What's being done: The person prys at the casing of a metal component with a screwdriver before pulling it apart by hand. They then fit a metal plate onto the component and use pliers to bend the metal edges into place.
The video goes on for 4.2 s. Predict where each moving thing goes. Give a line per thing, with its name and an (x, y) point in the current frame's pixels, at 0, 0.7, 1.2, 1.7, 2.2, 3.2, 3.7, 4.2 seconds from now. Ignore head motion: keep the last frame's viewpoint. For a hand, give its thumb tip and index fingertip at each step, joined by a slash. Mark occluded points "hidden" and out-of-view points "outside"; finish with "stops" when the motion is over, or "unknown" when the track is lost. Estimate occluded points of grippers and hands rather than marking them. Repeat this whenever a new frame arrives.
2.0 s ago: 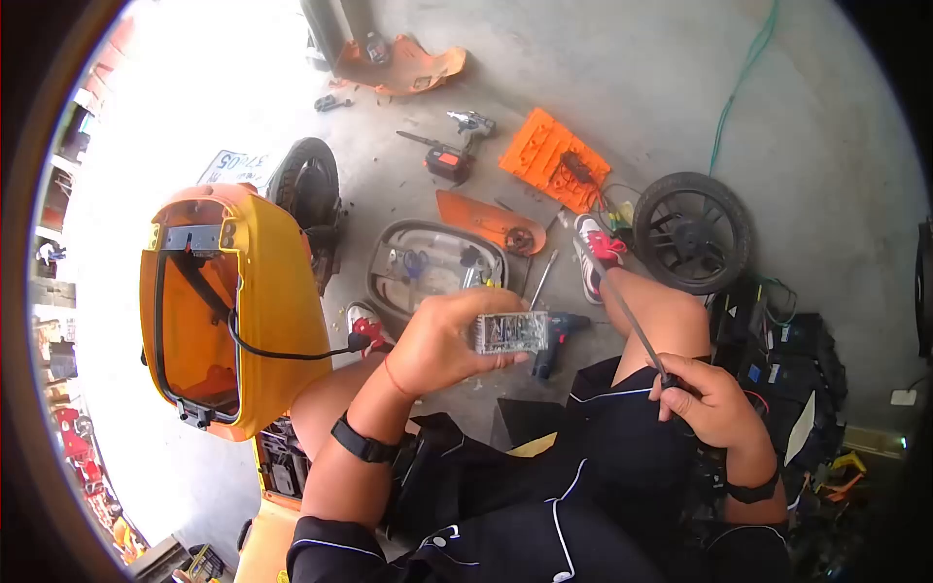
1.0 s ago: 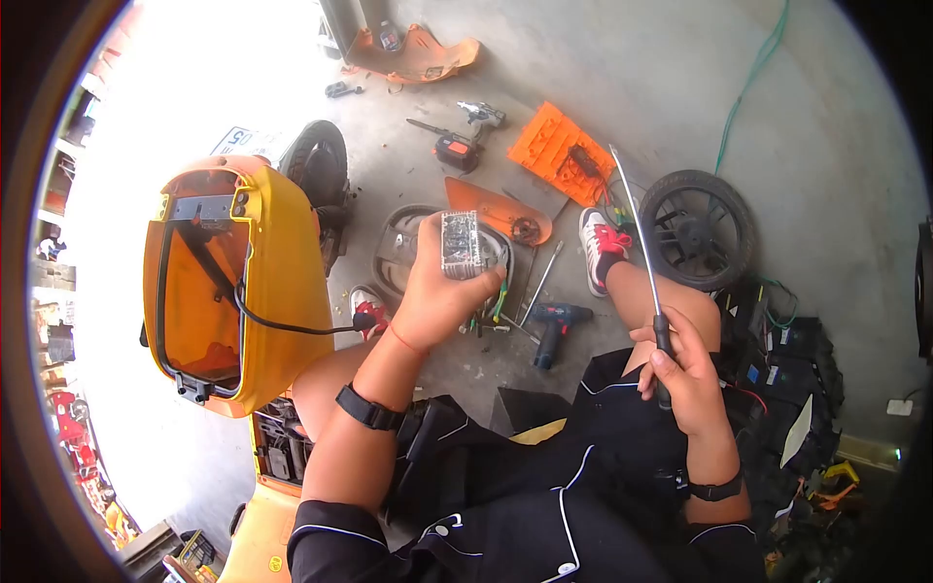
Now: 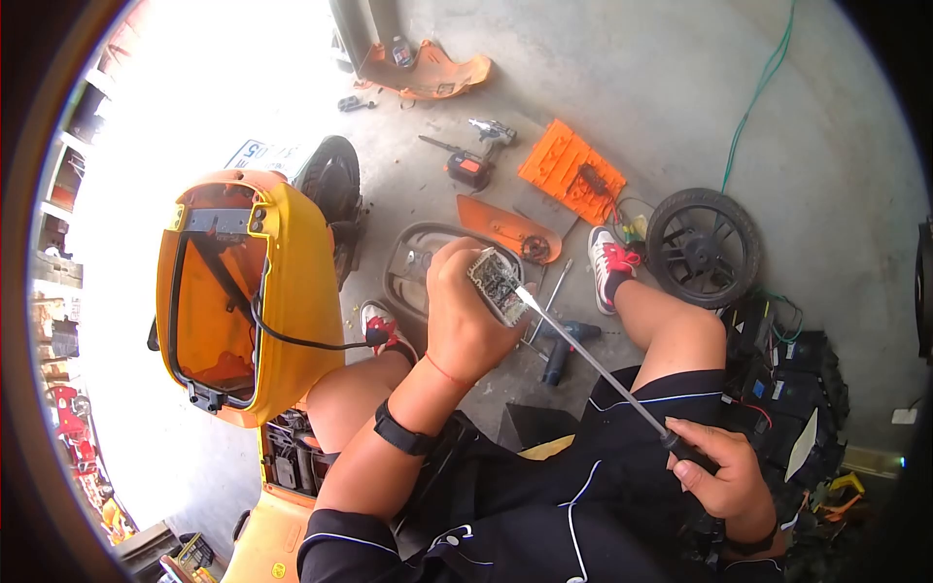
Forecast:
ribbed aluminium controller box with wires: (499, 286) (496, 281) (486, 277) (490, 280) (493, 286) (488, 283) (501, 289) (478, 278)
long flat screwdriver with black handle: (612, 379) (584, 367) (589, 369) (583, 365) (586, 353) (587, 365) (577, 355) (589, 367)
left hand: (527, 290)/(485, 252) (505, 291)/(468, 247) (496, 290)/(456, 244) (497, 288)/(461, 249) (506, 302)/(465, 250) (502, 298)/(464, 243) (523, 310)/(487, 252) (495, 294)/(457, 242)
right hand: (676, 469)/(671, 427) (637, 460)/(639, 415) (648, 460)/(649, 417) (647, 458)/(646, 412) (648, 449)/(648, 404) (651, 451)/(646, 403) (635, 447)/(630, 400) (666, 453)/(657, 407)

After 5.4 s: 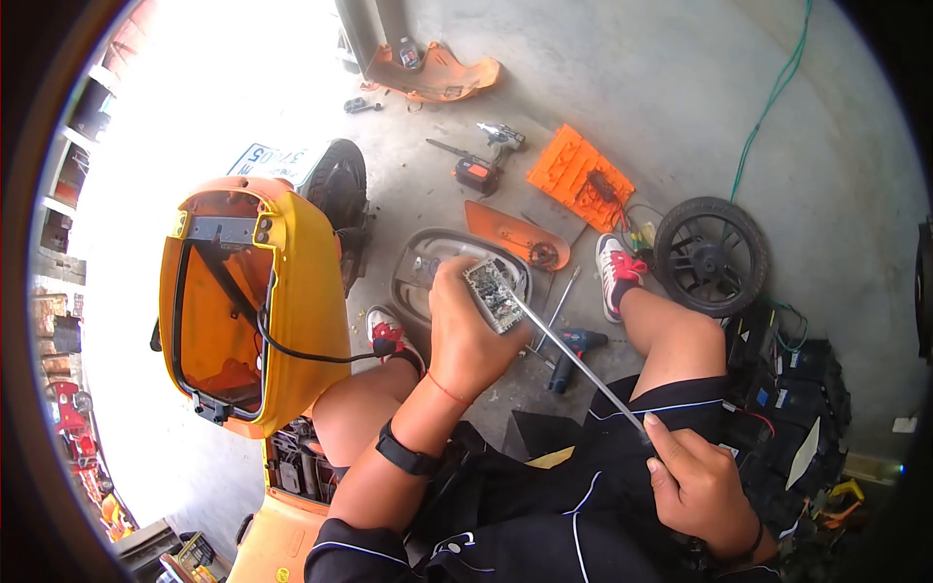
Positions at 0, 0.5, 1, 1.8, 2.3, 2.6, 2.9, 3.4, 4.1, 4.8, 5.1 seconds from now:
ribbed aluminium controller box with wires: (493, 294) (490, 285) (488, 280) (485, 271) (498, 274) (489, 261) (513, 256) (552, 275) (562, 293) (528, 296) (589, 285)
long flat screwdriver with black handle: (590, 375) (601, 377) (580, 354) (594, 357) (597, 356) (572, 325) (664, 260) (611, 338) (631, 358) (609, 370) (644, 367)
left hand: (521, 320)/(477, 260) (509, 300)/(474, 248) (514, 298)/(476, 250) (510, 290)/(469, 240) (520, 295)/(482, 239) (515, 281)/(472, 234) (526, 276)/(494, 227) (600, 273)/(599, 254) (601, 293)/(600, 282) (575, 294)/(572, 284) (588, 298)/(580, 257)
right hand: (660, 464)/(653, 416) (673, 465)/(664, 421) (641, 441)/(634, 391) (662, 448)/(651, 395) (660, 448)/(651, 397) (634, 413)/(629, 361) (676, 357)/(689, 314) (611, 370)/(618, 347) (639, 349)/(637, 337) (609, 357)/(611, 340) (639, 342)/(632, 331)

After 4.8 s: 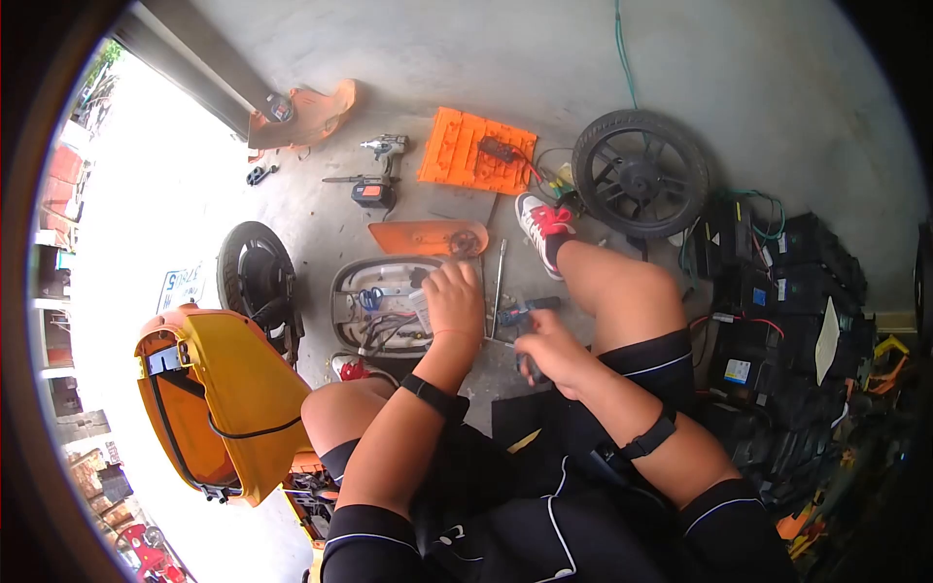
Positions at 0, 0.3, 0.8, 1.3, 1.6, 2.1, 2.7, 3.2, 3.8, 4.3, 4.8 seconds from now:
ribbed aluminium controller box with wires: (421, 308) (465, 278) (385, 294) (374, 302) (360, 292) (369, 288) (369, 290) (368, 288) (366, 284) (365, 287) (355, 280)
long flat screwdriver with black handle: (525, 354) (545, 347) (371, 185) (337, 192) (336, 176) (337, 174) (336, 174) (338, 172) (337, 175) (331, 180) (323, 181)
left hand: (469, 287)/(462, 277) (471, 290)/(442, 255) (409, 328)/(386, 250) (352, 327)/(363, 236) (349, 311)/(346, 227) (340, 285)/(369, 241) (341, 314)/(375, 244) (338, 306)/(368, 250) (341, 295)/(365, 252) (343, 299)/(361, 256) (330, 274)/(350, 235)
right hand: (513, 344)/(523, 319) (529, 323)/(525, 311) (400, 275)/(408, 232) (392, 324)/(377, 280) (377, 306)/(371, 266) (381, 301)/(377, 262) (382, 298)/(373, 259) (388, 296)/(379, 258) (386, 292)/(375, 255) (386, 292)/(374, 257) (376, 296)/(361, 256)

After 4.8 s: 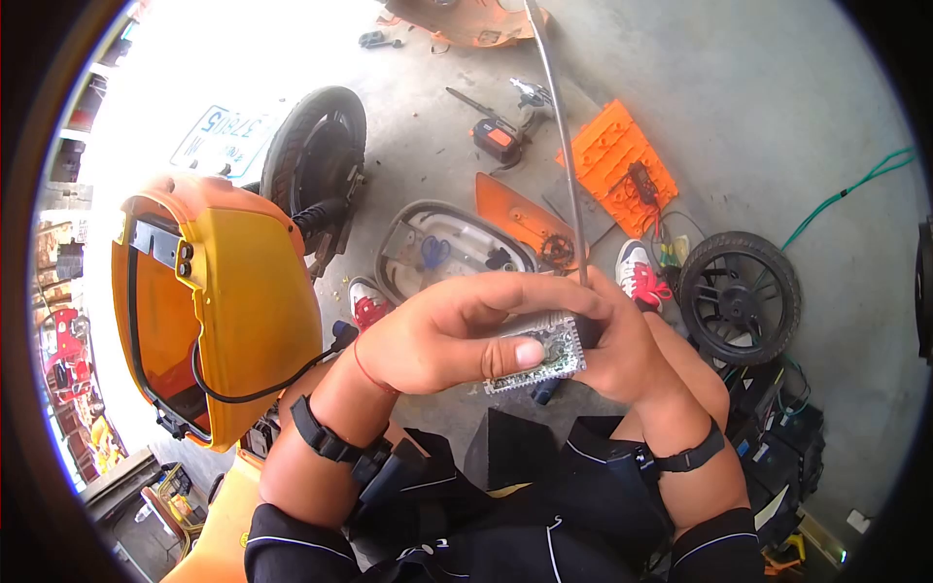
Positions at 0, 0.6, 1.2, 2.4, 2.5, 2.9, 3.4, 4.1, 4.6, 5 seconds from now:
ribbed aluminium controller box with wires: (542, 350) (590, 265) (552, 256) (374, 182) (377, 177) (400, 178) (416, 180) (396, 171) (434, 221) (477, 236)
long flat screwdriver with black handle: (570, 168) (640, 224) (592, 213) (456, 329) (461, 329) (460, 346) stops
small metal end plate: (497, 258) (497, 258) (497, 258) (497, 258) (497, 258) (497, 258) (497, 258) (535, 261) (586, 266) (621, 204)
left hand: (541, 357)/(589, 303) (491, 204)/(508, 226) (572, 277)/(561, 241) (375, 166)/(376, 159) (381, 162)/(382, 153) (403, 167)/(402, 162) (424, 164)/(423, 163) (418, 182)/(414, 168) (422, 189)/(449, 181) (472, 198)/(502, 195)
right hand: (536, 362)/(544, 297) (595, 282)/(585, 247) (576, 271)/(562, 250) (461, 346)/(470, 330) (470, 343)/(478, 332) (486, 327)/(520, 325) (471, 328)/(505, 337) (519, 283)/(525, 280) (605, 277)/(593, 260) (627, 209)/(608, 208)

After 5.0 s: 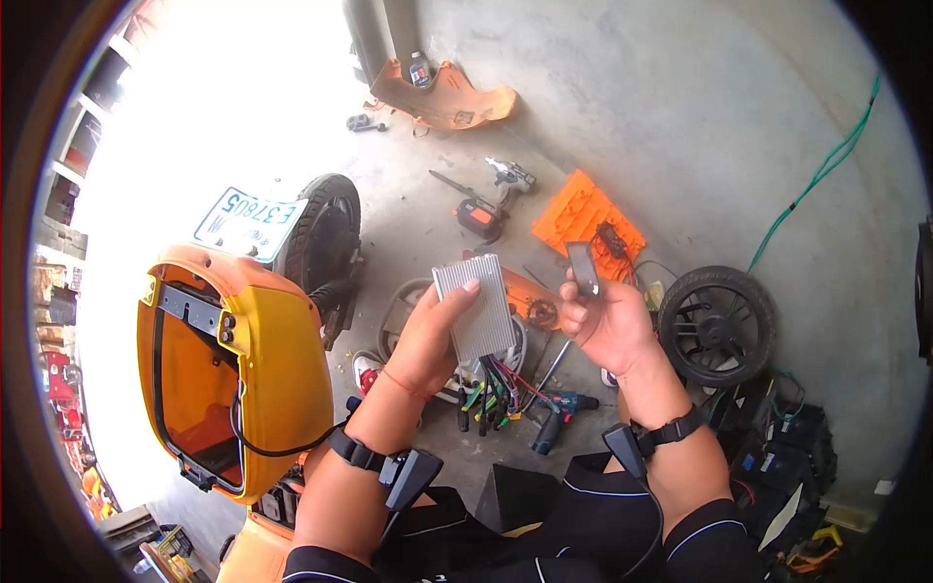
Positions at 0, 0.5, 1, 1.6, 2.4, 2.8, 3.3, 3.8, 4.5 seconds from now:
ribbed aluminium controller box with wires: (475, 308) (493, 286) (497, 283) (517, 285) (511, 306) (505, 305) (489, 286) (492, 293) (519, 284)
small metal end plate: (583, 270) (586, 247) (564, 253) (587, 248) (560, 250) (557, 248) (551, 252) (536, 257) (542, 259)
left hand: (470, 279)/(491, 274) (508, 286)/(503, 258) (531, 305)/(512, 267) (534, 308)/(495, 256) (499, 250)/(537, 272) (478, 258)/(525, 279) (482, 252)/(508, 266) (496, 263)/(505, 280) (532, 309)/(497, 256)
right hand: (590, 272)/(574, 273) (586, 248)/(566, 253) (585, 260)/(566, 263) (592, 245)/(575, 245) (579, 248)/(571, 260) (577, 262)/(570, 264) (561, 264)/(549, 265) (556, 263)/(546, 267) (558, 267)/(558, 264)

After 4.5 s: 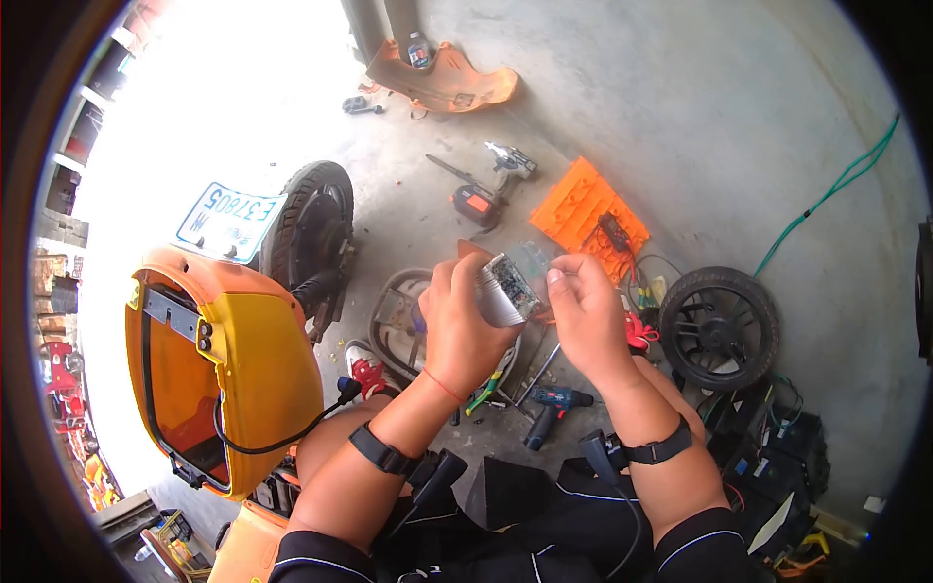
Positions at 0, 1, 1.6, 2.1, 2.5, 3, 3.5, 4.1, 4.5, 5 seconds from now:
ribbed aluminium controller box with wires: (506, 290) (505, 291) (511, 295) (509, 293) (510, 294) (511, 291) (561, 367) (511, 304) (524, 315) (528, 345)
small metal end plate: (531, 264) (529, 265) (528, 280) (526, 281) (528, 273) (534, 279) (563, 265) (566, 254) (569, 242) (542, 292)
left hand: (519, 316)/(482, 259) (521, 314)/(484, 259) (516, 322)/(490, 264) (515, 322)/(486, 261) (515, 321)/(488, 262) (517, 321)/(484, 262) (536, 392)/(567, 330) (546, 343)/(505, 265) (535, 353)/(531, 263) (519, 328)/(544, 302)
right hand: (549, 273)/(550, 268) (547, 278)/(550, 274) (543, 277)/(537, 276) (540, 276)/(535, 275) (542, 278)/(542, 273) (547, 280)/(537, 278) (566, 277)/(538, 271) (578, 255)/(575, 253) (582, 245)/(573, 243) (561, 277)/(554, 275)

